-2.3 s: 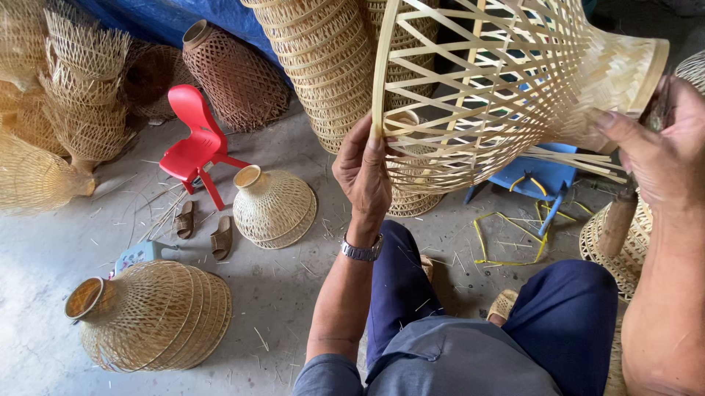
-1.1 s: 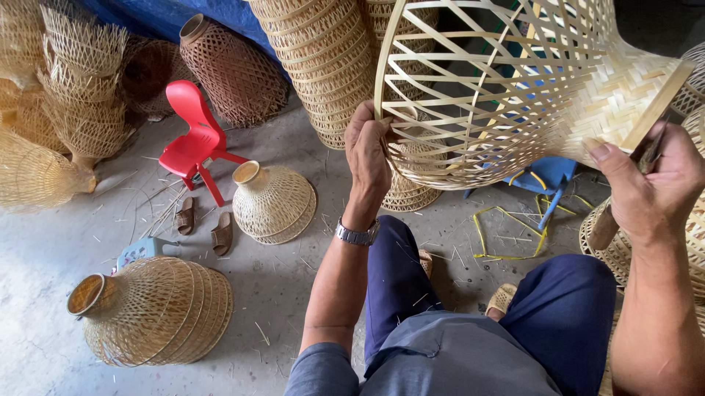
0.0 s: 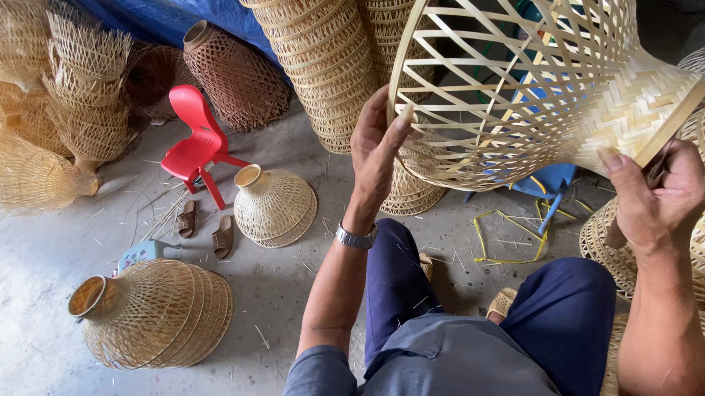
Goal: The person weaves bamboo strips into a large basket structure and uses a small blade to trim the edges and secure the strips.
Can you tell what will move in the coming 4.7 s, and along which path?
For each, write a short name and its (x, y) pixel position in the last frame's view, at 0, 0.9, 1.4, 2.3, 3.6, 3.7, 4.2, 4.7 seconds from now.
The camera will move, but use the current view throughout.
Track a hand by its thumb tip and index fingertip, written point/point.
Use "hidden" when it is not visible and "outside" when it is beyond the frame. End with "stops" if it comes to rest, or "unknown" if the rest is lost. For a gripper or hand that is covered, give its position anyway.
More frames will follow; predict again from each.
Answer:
open-weave bamboo basket shade: (540, 84) (537, 88) (546, 87) (522, 77) (506, 72) (511, 70) (518, 89) (525, 87)
wooden-handled knife: (637, 200) (640, 203) (635, 206) (521, 140) (617, 167) (622, 152) (641, 185) (644, 186)
left hand: (402, 120)/(392, 96) (404, 115)/(396, 90) (379, 98)/(398, 90) (394, 137)/(400, 129) (353, 150)/(370, 137) (347, 129)/(369, 115) (369, 102)/(375, 84) (366, 92)/(377, 84)
right hand: (613, 160)/(628, 160) (608, 169)/(626, 173) (598, 181)/(621, 185) (486, 120)/(516, 66) (578, 123)/(595, 125) (578, 126)/(594, 129) (598, 147)/(617, 148) (609, 144)/(622, 146)

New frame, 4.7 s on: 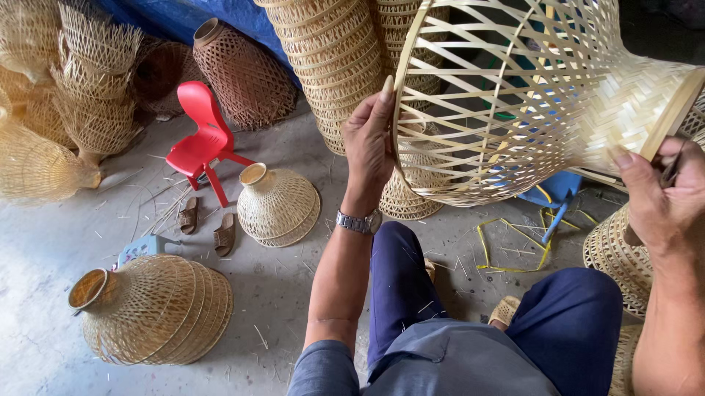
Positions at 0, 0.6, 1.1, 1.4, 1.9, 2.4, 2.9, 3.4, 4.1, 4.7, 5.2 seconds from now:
open-weave bamboo basket shade: (540, 93) (558, 102) (552, 97) (556, 99) (556, 98) (555, 99) (567, 96) (562, 80) (505, 59) (499, 60) (497, 57)
wooden-handled knife: (654, 196) (661, 206) (648, 210) (652, 210) (654, 213) (650, 217) (659, 217) (622, 198) (554, 161) (566, 176) (571, 180)
left hand: (381, 92)/(391, 85) (364, 90)/(394, 97) (406, 113)/(414, 105) (407, 110)/(419, 98) (409, 115)/(421, 109) (401, 123)/(412, 116) (391, 87)/(417, 85) (396, 83)/(410, 74) (370, 115)/(379, 102) (370, 122)/(381, 111) (372, 127)/(381, 114)
right hand: (620, 153)/(634, 156) (629, 184)/(641, 189) (611, 179)/(625, 190) (619, 177)/(629, 181) (619, 189)/(632, 196) (614, 193)/(628, 199) (629, 195)/(644, 209) (636, 186)/(680, 175) (518, 151)/(538, 94) (470, 136)/(509, 55) (472, 131)/(494, 59)

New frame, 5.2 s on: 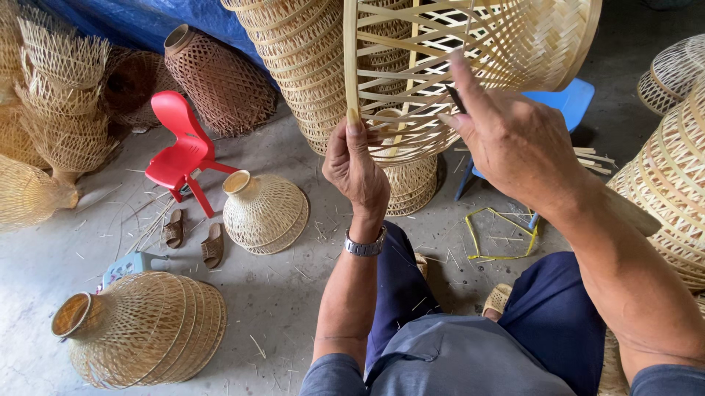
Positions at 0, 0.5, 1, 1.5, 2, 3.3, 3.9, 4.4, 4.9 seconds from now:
open-weave bamboo basket shade: (468, 49) (468, 65) (458, 67) (491, 70) (510, 67) (521, 71) (520, 75) (525, 72) (529, 75)
wooden-handled knife: (551, 167) (567, 159) (636, 171) (611, 159) (624, 165) (628, 170) (632, 179) (635, 178) (638, 192)
left hand: (351, 128)/(359, 114) (345, 125)/(355, 114) (321, 122)/(332, 113) (346, 125)/(353, 111) (367, 117)/(371, 96) (369, 92)/(376, 76) (378, 100)/(380, 85) (382, 101)/(389, 89) (386, 131)/(391, 118)
right hand: (450, 126)/(465, 52) (485, 104)/(482, 69) (624, 87)/(622, 92) (577, 99)/(587, 96) (599, 114)/(616, 80) (605, 122)/(614, 107) (601, 125)/(604, 138) (602, 139)/(599, 142) (608, 143)/(612, 145)

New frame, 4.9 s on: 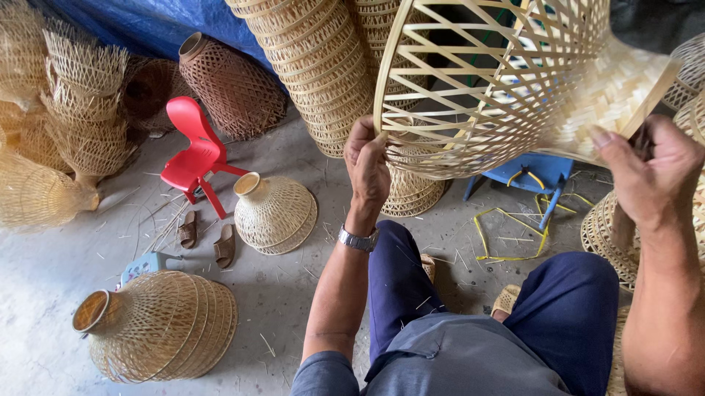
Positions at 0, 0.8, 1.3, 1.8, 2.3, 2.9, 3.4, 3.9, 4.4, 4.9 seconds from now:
open-weave bamboo basket shade: (518, 75) (529, 74) (528, 87) (520, 91) (518, 74) (558, 80) (570, 91) (572, 91) (563, 87) (547, 108)
wooden-handled knife: (632, 189) (621, 188) (622, 186) (682, 135) (657, 152) (518, 211) (509, 197) (506, 197) (501, 195) (500, 199)
left hand: (379, 134)/(385, 121) (385, 123)/(395, 115) (393, 114)/(404, 103) (401, 119)/(407, 110) (385, 125)/(395, 117) (511, 209)/(509, 192) (529, 245)/(534, 229) (517, 249)/(521, 233) (507, 241)/(508, 226) (385, 190)/(332, 166)
right hand: (600, 140)/(606, 142) (605, 122)/(616, 124) (608, 128)/(615, 122) (628, 84)/(647, 76) (616, 103)/(628, 102) (598, 124)/(574, 119) (585, 138)/(563, 113) (589, 135)/(568, 116) (585, 125)/(562, 108) (576, 125)/(553, 112)

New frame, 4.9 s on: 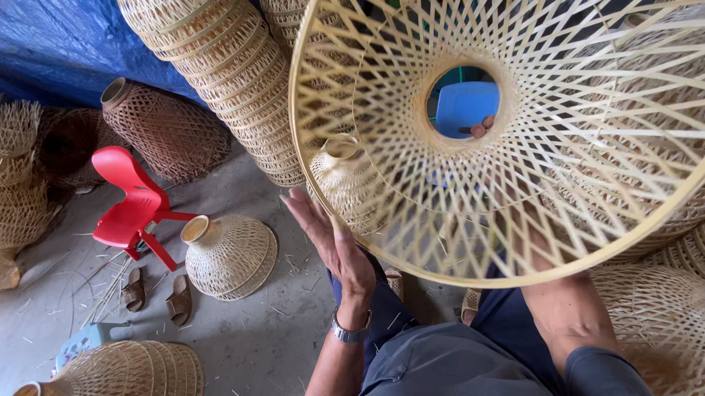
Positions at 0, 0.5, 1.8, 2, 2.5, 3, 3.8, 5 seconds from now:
open-weave bamboo basket shade: (479, 116) (467, 120) (468, 109) (473, 109) (470, 113) (481, 117) (444, 133) (461, 111)
wooden-handled knife: (454, 204) (455, 207) hidden hidden hidden hidden (546, 280) (537, 148)
left hand: (339, 220)/(281, 201) (342, 238)/(307, 205) (330, 203)/(310, 178) (333, 202)/(313, 178) (333, 200)/(311, 178) (359, 208)/(332, 177) (357, 209)/(359, 170) (368, 191)/(365, 154)
right hand: (509, 126)/(487, 116) (501, 127)/(479, 119) (570, 59)/(548, 66) (569, 59)/(545, 66) (573, 124)/(548, 128) (579, 191)/(554, 193) (564, 218)/(538, 221) (437, 138)/(425, 96)

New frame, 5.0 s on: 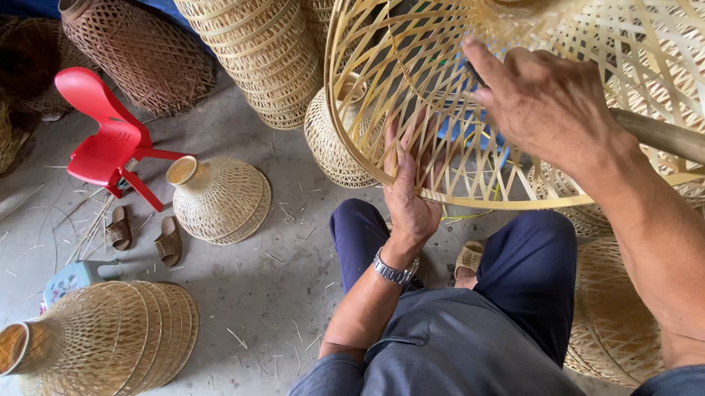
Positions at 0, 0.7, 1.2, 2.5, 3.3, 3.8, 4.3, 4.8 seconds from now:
open-weave bamboo basket shade: (518, 66) (503, 68) (505, 71) (499, 67) (497, 64) (499, 65) (519, 65) (519, 59)
wooden-handled knife: (600, 116) (590, 132) (640, 118) (587, 120) (580, 118) (556, 148) (475, 148) (453, 169)
left hand: (399, 155)/(391, 113) (397, 159)/(389, 118) (396, 163)/(390, 121) (388, 161)/(382, 123) (385, 162)/(380, 124) (387, 162)/(382, 126) (400, 168)/(388, 130) (418, 178)/(399, 149)
right hand: (479, 98)/(474, 45) (478, 111)/(450, 79) (508, 48)/(499, 11) (470, 99)/(459, 51) (455, 103)/(447, 57) (446, 129)/(416, 109) (417, 75)/(421, 14) (403, 70)/(399, 84)

